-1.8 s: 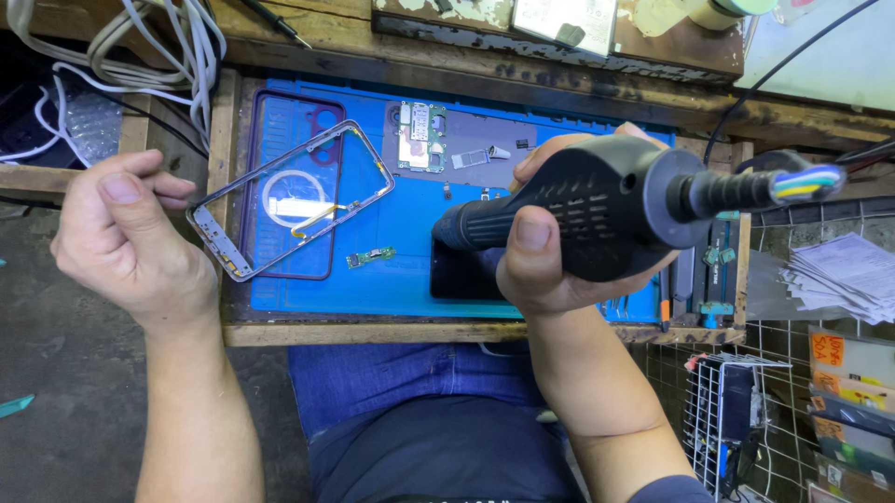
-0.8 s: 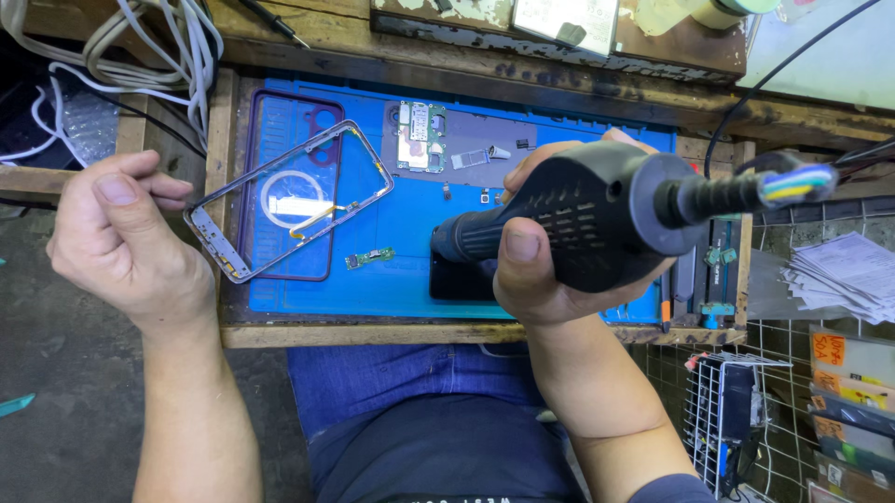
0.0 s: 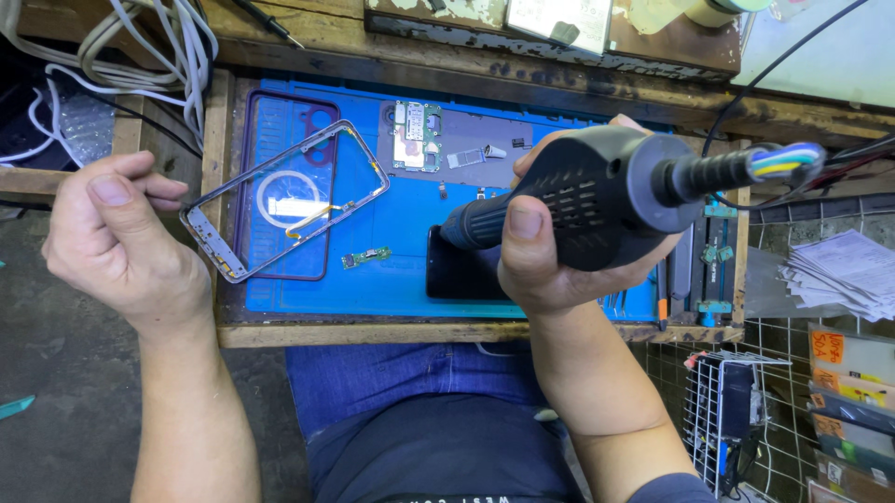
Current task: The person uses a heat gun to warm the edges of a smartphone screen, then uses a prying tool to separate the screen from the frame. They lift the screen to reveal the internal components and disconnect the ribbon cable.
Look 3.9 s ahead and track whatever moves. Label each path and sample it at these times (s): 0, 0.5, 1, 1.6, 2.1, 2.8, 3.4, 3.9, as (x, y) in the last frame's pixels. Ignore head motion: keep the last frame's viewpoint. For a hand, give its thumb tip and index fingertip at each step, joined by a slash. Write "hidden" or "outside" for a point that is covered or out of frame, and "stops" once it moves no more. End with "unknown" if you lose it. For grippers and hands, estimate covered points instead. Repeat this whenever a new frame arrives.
black heat gun: (590, 198) (652, 200) (689, 213) (743, 226) (767, 231) (776, 290) (782, 305) (778, 285)
right hand: (518, 204)/(628, 146) (587, 203)/(732, 147) (630, 208)/(769, 168) (688, 220)/(836, 188) (722, 219)/(872, 198) (734, 278)/(870, 259) (742, 295)/(884, 280) (741, 275)/(889, 266)

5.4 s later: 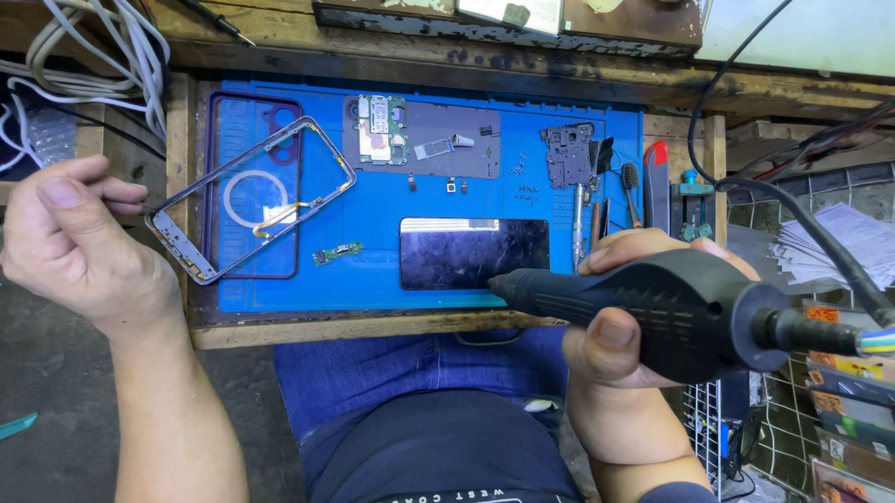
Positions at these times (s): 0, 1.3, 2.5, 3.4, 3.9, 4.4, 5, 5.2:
black heat gun: (668, 310) (523, 270) (543, 292) (671, 310) (719, 322) (740, 253) (726, 196) (713, 191)
right hand: (613, 317)/(706, 257) (443, 291)/(541, 198) (463, 312)/(558, 230) (613, 310)/(715, 247) (668, 308)/(765, 276) (698, 243)/(846, 218) (687, 187)/(841, 166) (668, 188)/(820, 155)

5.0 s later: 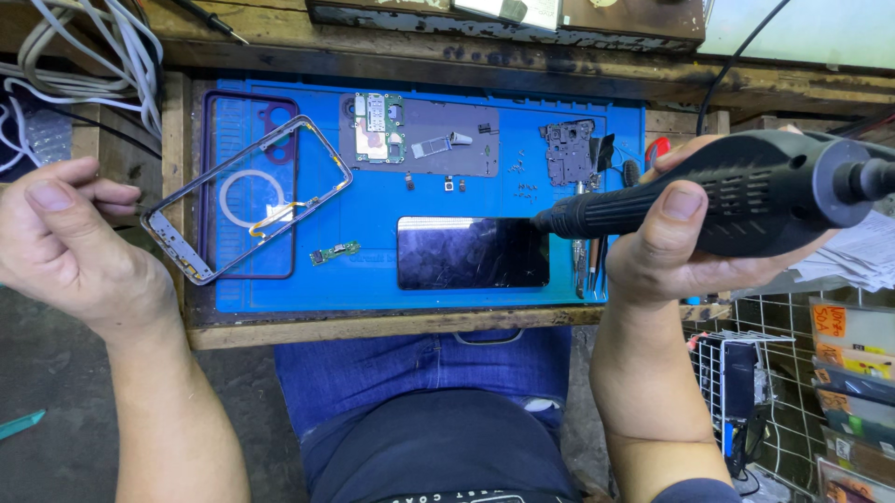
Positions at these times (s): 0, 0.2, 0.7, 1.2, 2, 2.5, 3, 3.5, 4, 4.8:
black heat gun: (730, 196) (717, 190) (632, 179) (579, 176) (506, 182) (492, 195) (548, 171) (610, 176) (684, 181) (723, 204)
right hand: (690, 186)/(848, 164) (671, 188)/(827, 152) (570, 180)/(716, 120) (512, 179)/(636, 119) (427, 192)/(541, 116) (413, 209)/(542, 119) (473, 181)/(615, 109) (543, 180)/(679, 114) (631, 179)/(770, 135) (672, 195)/(820, 163)

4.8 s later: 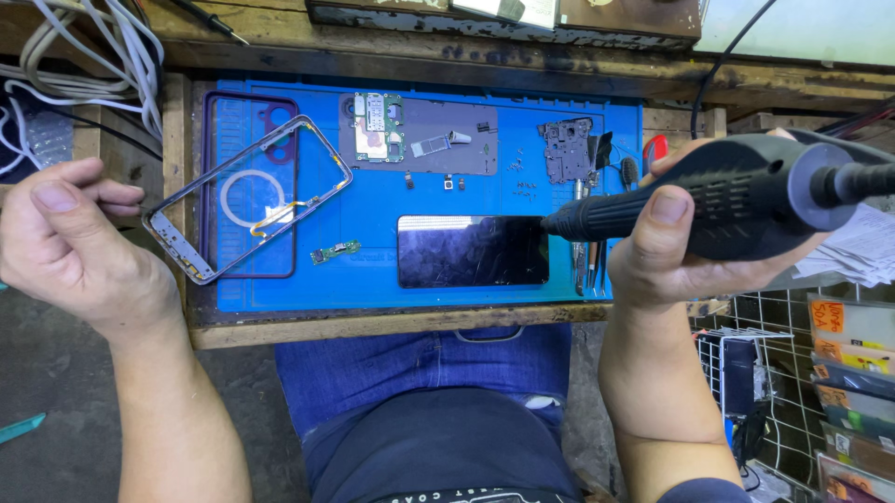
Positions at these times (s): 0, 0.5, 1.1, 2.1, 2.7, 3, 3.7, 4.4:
black heat gun: (727, 198) (726, 262) (682, 298) (529, 285) (515, 258) (514, 271) (533, 281) (613, 286)
right hand: (676, 190)/(823, 157) (681, 256)/(820, 222) (632, 295)/(727, 248) (453, 306)/(547, 215) (441, 279)/(539, 192) (436, 291)/(535, 200) (456, 300)/(552, 210) (549, 296)/(651, 218)

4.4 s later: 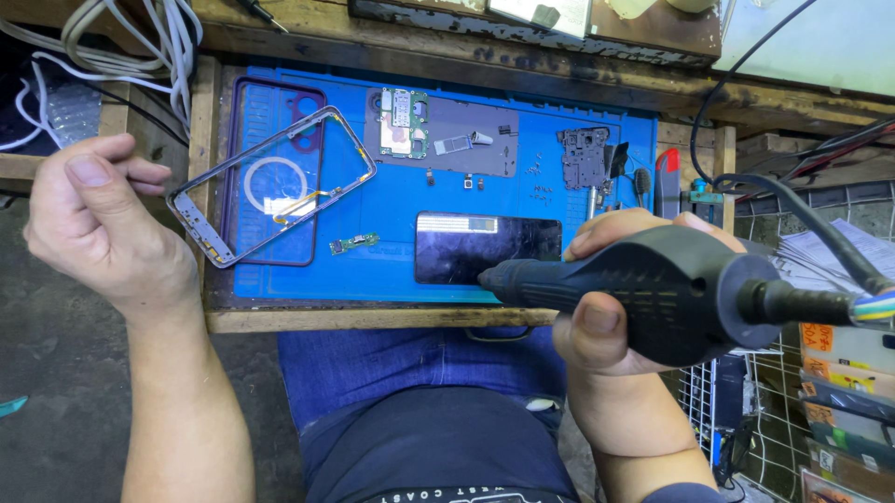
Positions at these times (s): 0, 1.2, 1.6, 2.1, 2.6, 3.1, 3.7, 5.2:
black heat gun: (657, 293) (762, 303) (779, 251) (767, 210) (722, 205) (641, 188) (563, 172) (574, 171)
left hand: (90, 174)/(138, 165) (89, 174)/(138, 166) (86, 172)/(135, 164) (69, 159)/(128, 149) (81, 175)/(132, 164) (78, 174)/(127, 159) stops
right hand: (596, 299)/(695, 229) (728, 291)/(862, 262) (739, 240)/(884, 220) (728, 206)/(894, 192) (671, 203)/(813, 166) (574, 186)/(719, 128) (484, 184)/(614, 109) (496, 181)/(642, 112)

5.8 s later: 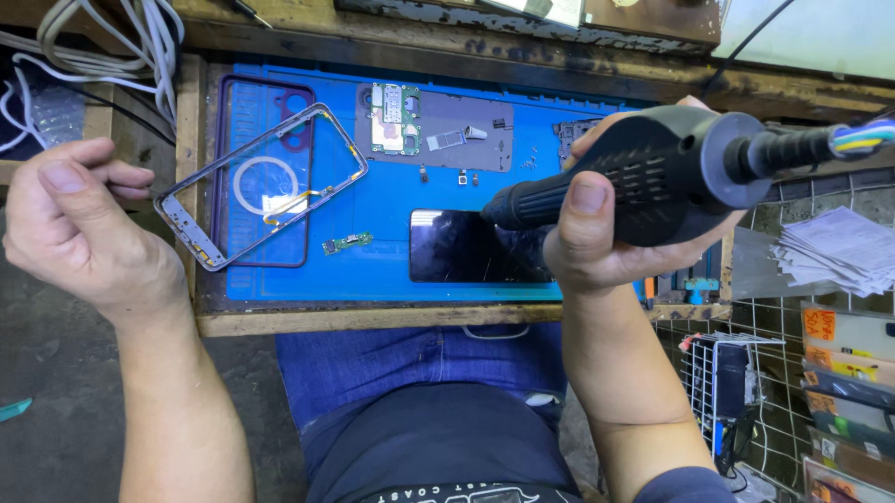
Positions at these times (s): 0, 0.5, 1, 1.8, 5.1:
black heat gun: (652, 176) (719, 194) (743, 199) (758, 242) hidden
right hand: (586, 181)/(727, 123) (666, 190)/(814, 150) (696, 192)/(839, 162) (715, 235)/(864, 204) outside

